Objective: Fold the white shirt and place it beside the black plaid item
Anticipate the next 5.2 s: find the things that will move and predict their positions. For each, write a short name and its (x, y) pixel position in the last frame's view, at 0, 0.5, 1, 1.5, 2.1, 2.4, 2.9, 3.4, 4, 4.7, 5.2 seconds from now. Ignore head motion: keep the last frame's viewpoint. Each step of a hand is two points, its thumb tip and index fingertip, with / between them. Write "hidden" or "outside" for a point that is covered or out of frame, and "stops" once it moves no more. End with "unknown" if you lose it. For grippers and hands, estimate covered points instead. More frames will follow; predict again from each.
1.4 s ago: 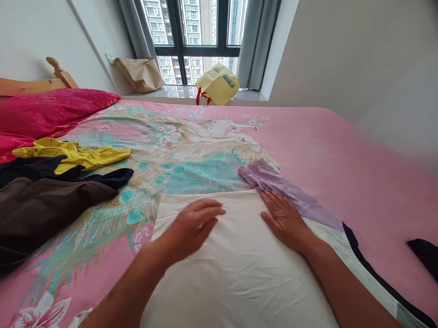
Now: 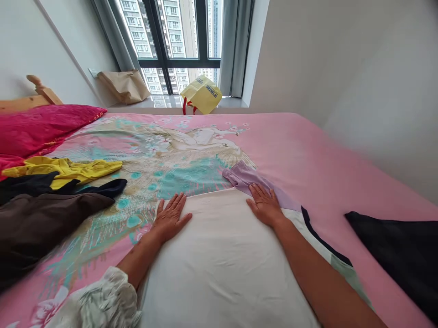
white shirt with purple and green sleeves: (226, 251) (226, 251) (226, 251) (226, 251) (226, 251) (226, 251) (226, 251) (230, 252) (230, 246) (225, 239) (223, 232)
left hand: (189, 213)/(185, 196) (190, 236)/(187, 216) (224, 269)/(218, 238) (196, 285)/(190, 254) outside/(151, 315) outside outside outside outside outside outside
right hand: (251, 198)/(252, 186) (283, 222)/(283, 206) (270, 249)/(264, 225) (297, 255)/(294, 232) (340, 297)/(336, 265) outside/(299, 311) outside outside outside outside outside

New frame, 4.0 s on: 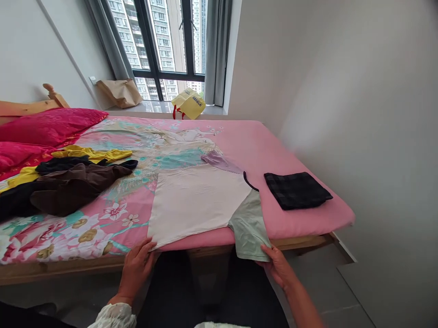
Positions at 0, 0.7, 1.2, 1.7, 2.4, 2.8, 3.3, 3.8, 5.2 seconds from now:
white shirt with purple and green sleeves: (205, 202) (202, 198) (200, 192) (198, 193) (199, 189) (197, 188) (197, 186) (202, 188) (195, 183)
left hand: (153, 251)/(156, 243) (151, 250)/(154, 240) (151, 216)/(151, 214) (157, 206)/(154, 205) (201, 190)/(198, 183) (224, 180)/(222, 170) (221, 174)/(216, 169) (218, 176)/(216, 175) (213, 174)/(211, 170)
right hand: (263, 243)/(260, 241) (267, 244)/(260, 243) (257, 178)/(257, 185) (252, 192)/(252, 189) (253, 194)/(254, 195) (254, 194)/(254, 195) (255, 197)/(253, 195) (256, 192)/(254, 195) (232, 168)/(234, 166)

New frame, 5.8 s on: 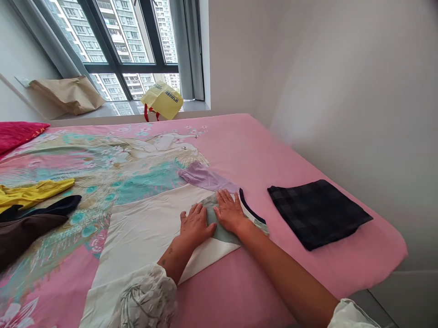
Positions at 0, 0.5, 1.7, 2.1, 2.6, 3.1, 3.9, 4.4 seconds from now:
white shirt with purple and green sleeves: (171, 230) (171, 230) (171, 230) (171, 230) (161, 252) (160, 252) (165, 241) (165, 241)
left hand: (214, 223)/(208, 207) (215, 219)/(208, 204) (229, 236)/(228, 217) (131, 281)/(134, 261) (85, 312)/(86, 315) outside/(88, 305) (165, 270)/(164, 242) (120, 222)/(120, 212)
right hand: (215, 207)/(217, 194) (244, 197)/(237, 196) (232, 231)/(226, 218) (230, 234)/(228, 218) (204, 245)/(193, 238) (203, 242)/(198, 235) (194, 224)/(197, 208) (207, 211)/(214, 197)

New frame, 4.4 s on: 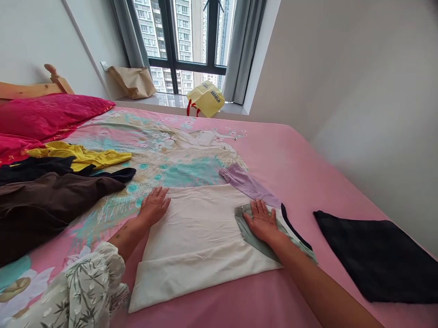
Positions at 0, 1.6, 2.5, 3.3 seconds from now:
white shirt with purple and green sleeves: (214, 232) (233, 236) (232, 228) (230, 223)
right hand: (246, 213)/(253, 201) (312, 249)/(311, 256) (321, 241)/(313, 235) (317, 254)/(317, 260)

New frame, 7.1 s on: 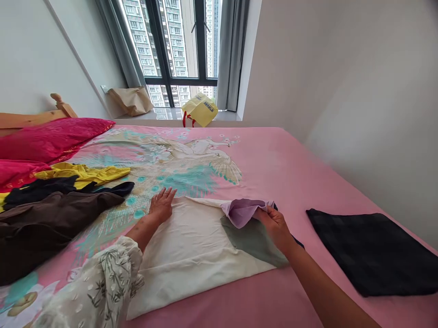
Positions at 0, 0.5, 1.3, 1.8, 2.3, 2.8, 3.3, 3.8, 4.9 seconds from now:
white shirt with purple and green sleeves: (209, 244) (209, 254) (207, 247) (209, 251) (208, 253) (211, 248) (210, 253) (211, 251) (212, 246)
left hand: (169, 205)/(178, 193) (149, 241)/(155, 244) (157, 202)/(156, 202) (153, 238)/(157, 236) (146, 278)/(153, 269) (146, 288)/(151, 271) (147, 281)/(155, 267) (139, 282)/(140, 283) (151, 252)/(158, 241)
right hand: (257, 209)/(250, 206) (279, 221)/(276, 220) (258, 176)/(256, 177) (274, 221)/(269, 218) (250, 249)/(247, 252) (266, 237)/(259, 233) (234, 242)/(231, 239) (228, 259)/(224, 258) (222, 226)/(218, 214)

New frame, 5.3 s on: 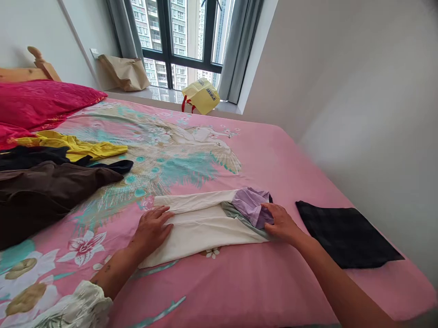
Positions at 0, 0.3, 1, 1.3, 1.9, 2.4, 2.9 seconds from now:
white shirt with purple and green sleeves: (211, 224) (212, 222) (214, 220) (209, 221) (215, 217) (215, 217) (219, 214)
left hand: (169, 224)/(174, 215) (169, 218)/(174, 209) (168, 220)/(172, 210) (169, 220)/(170, 210) (201, 239)/(211, 231) (243, 244)/(244, 239) (242, 220)/(233, 220)
right hand: (268, 223)/(261, 207) (266, 191)/(263, 191) (254, 174)/(252, 170) (245, 200)/(247, 201) (273, 191)/(274, 193) (274, 242)/(265, 236) (288, 239)/(281, 227)

